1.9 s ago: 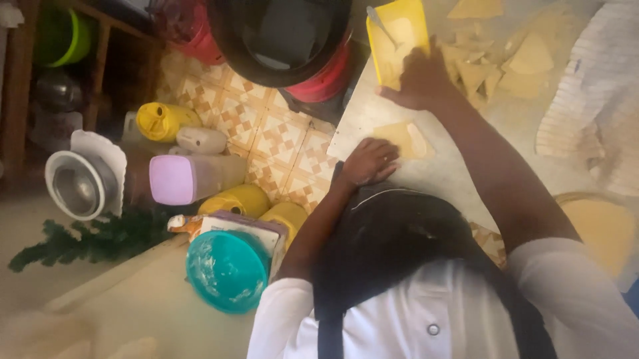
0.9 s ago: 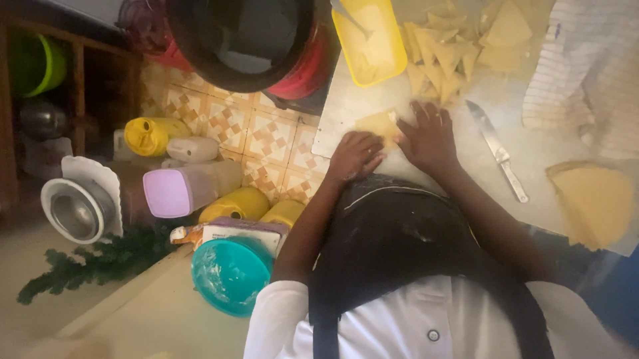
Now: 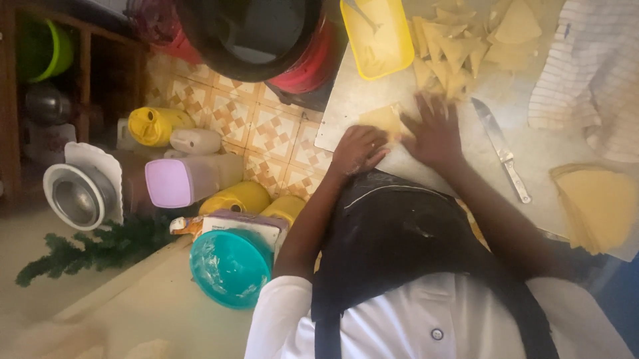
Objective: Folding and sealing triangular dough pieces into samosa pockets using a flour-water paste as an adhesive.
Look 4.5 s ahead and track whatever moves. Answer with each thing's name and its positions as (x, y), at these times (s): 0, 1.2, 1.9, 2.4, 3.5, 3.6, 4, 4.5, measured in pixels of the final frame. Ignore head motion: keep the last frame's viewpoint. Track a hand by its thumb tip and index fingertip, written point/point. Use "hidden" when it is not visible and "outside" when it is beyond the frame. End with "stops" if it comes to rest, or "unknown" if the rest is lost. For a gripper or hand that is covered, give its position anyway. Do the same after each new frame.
thin yellow samosa wrapper: (384, 122) (384, 118) (393, 122) (402, 115) (405, 122) (406, 122) (407, 124) (407, 127)
left hand: (386, 151)/(385, 141) (388, 137)/(383, 136) (371, 127)/(364, 122) (406, 129)/(400, 136) (393, 135)/(403, 116) (393, 135)/(404, 117) (393, 134)/(407, 115) (395, 135)/(409, 114)
right hand: (398, 134)/(402, 114) (397, 129)/(400, 111) (426, 136)/(432, 123) (409, 121)/(426, 101) (418, 126)/(426, 115) (418, 126)/(426, 116) (421, 126)/(426, 117) (406, 143)/(409, 133)

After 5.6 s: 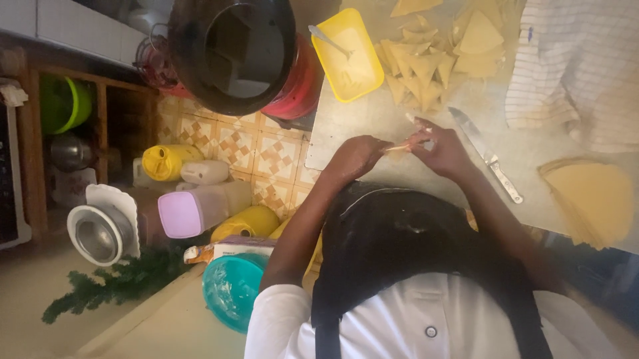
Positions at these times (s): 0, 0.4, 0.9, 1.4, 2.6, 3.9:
thin yellow samosa wrapper: (397, 151) (404, 150) (406, 152) (413, 153) hidden hidden
thin yellow samosa wrapper: hidden hidden hidden hidden (591, 189) (617, 189)
left hand: (383, 150)/(394, 147) (380, 154)/(395, 135) (384, 158)/(397, 139) (402, 145)/(412, 136) (406, 150)/(407, 150) (412, 150)/(410, 150)
right hand: (407, 146)/(407, 134) (415, 136)/(430, 108) (410, 142)/(424, 121) (415, 136)/(419, 120) (627, 206)/outside outside

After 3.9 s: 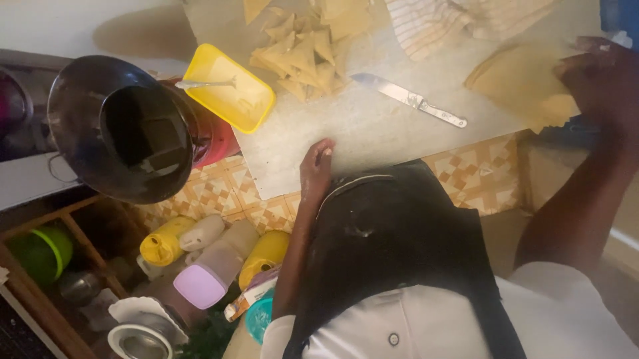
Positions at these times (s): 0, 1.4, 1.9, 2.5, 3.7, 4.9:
thin yellow samosa wrapper: (527, 80) (310, 145) (316, 144) (309, 150) (315, 143) (296, 143)
kitchen knife with pale handle: (410, 99) (432, 99) (339, 122) (328, 117) (380, 133) (406, 138)
left hand: (328, 149)/(331, 143) (266, 169)/(256, 152) (278, 148)/(283, 134) (278, 141)/(288, 145) (283, 141)/(287, 127) (265, 158)/(255, 147)
right hand: (562, 70)/(565, 52) (446, 122)/(449, 105) (355, 128)/(355, 125) (367, 113)/(319, 108) (383, 145)/(383, 127) (406, 158)/(404, 138)

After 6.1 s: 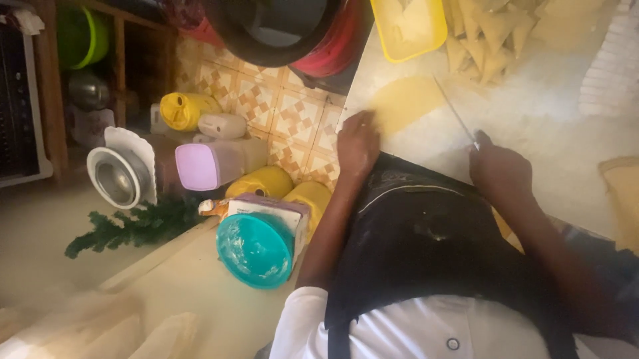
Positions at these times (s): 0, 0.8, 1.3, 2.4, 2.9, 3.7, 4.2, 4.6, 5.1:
thin yellow samosa wrapper: (404, 103) (407, 102) (412, 98) (422, 121) (427, 119) (419, 125) (437, 117) (432, 124) (428, 123)
kitchen knife with pale handle: (472, 140) (473, 105) (494, 113) (531, 117) (539, 124) (521, 120) (479, 155) (471, 140) (467, 133)
left hand: (374, 131)/(372, 117) (423, 107)/(427, 88) (422, 108)/(429, 85) (424, 113)/(427, 106) (419, 111)/(413, 93) (379, 139)/(371, 123) (424, 110)/(433, 94) (445, 90)/(454, 79) (453, 89)/(451, 96)
right hand: (471, 155)/(479, 134) (494, 134)/(480, 98) (504, 135)/(503, 113) (528, 134)/(543, 117) (452, 125)/(451, 107) (541, 134)/(530, 131) (487, 173)/(485, 172) (480, 160)/(481, 146) (469, 159)/(487, 136)

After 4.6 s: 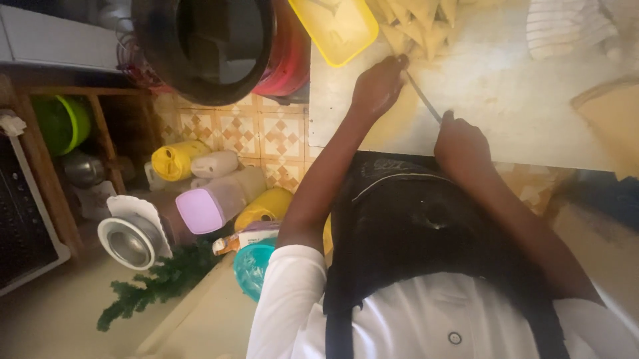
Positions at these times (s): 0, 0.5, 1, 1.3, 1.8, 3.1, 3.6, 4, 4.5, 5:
thin yellow samosa wrapper: (398, 112) (395, 112) (399, 111) (399, 108) (383, 110) (376, 111) (379, 115) (374, 113) (373, 110) (383, 114)
kitchen knife with pale handle: (437, 118) (434, 109) (444, 139) (456, 121) (518, 88) stops
left hand: (400, 77)/(405, 64) (407, 73)/(408, 81) (406, 70)/(415, 70) (398, 77)/(416, 57) (335, 130)/(333, 112) (350, 123)/(348, 109) (376, 147)/(375, 138) (380, 144)/(382, 133) stops
right hand: (451, 135)/(449, 120) (442, 136)/(453, 109) (449, 162)/(449, 163) (461, 142)/(463, 141) (495, 90)/(521, 77) (390, 125)/(389, 116) (412, 104)/(408, 95) (397, 117)/(390, 96) (369, 118)/(377, 76) (310, 69)/(343, 49)

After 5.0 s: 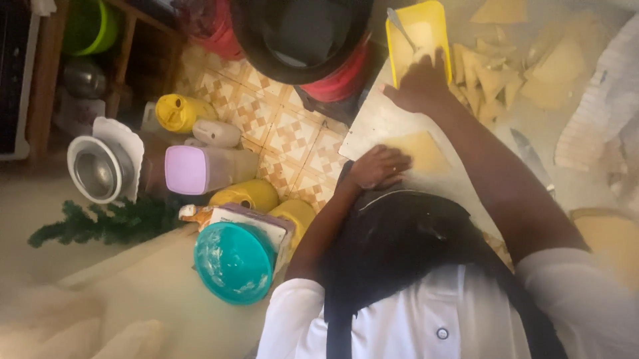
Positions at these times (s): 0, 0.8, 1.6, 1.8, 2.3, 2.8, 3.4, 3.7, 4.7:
left hand: (404, 178)/(410, 166) (405, 178)/(410, 164) (407, 179)/(409, 167) (406, 179)/(409, 167) (407, 179)/(408, 167) (408, 179)/(409, 168) (409, 177)/(408, 167) (410, 176)/(407, 168) (394, 144)/(384, 141)
right hand: (378, 85)/(409, 83) (406, 66)/(422, 84) (429, 180)/(432, 162) (419, 157)/(425, 137) (418, 159)/(424, 139) (421, 158)/(427, 140) (427, 155)/(432, 138) (434, 178)/(439, 158) (450, 155)/(458, 147)

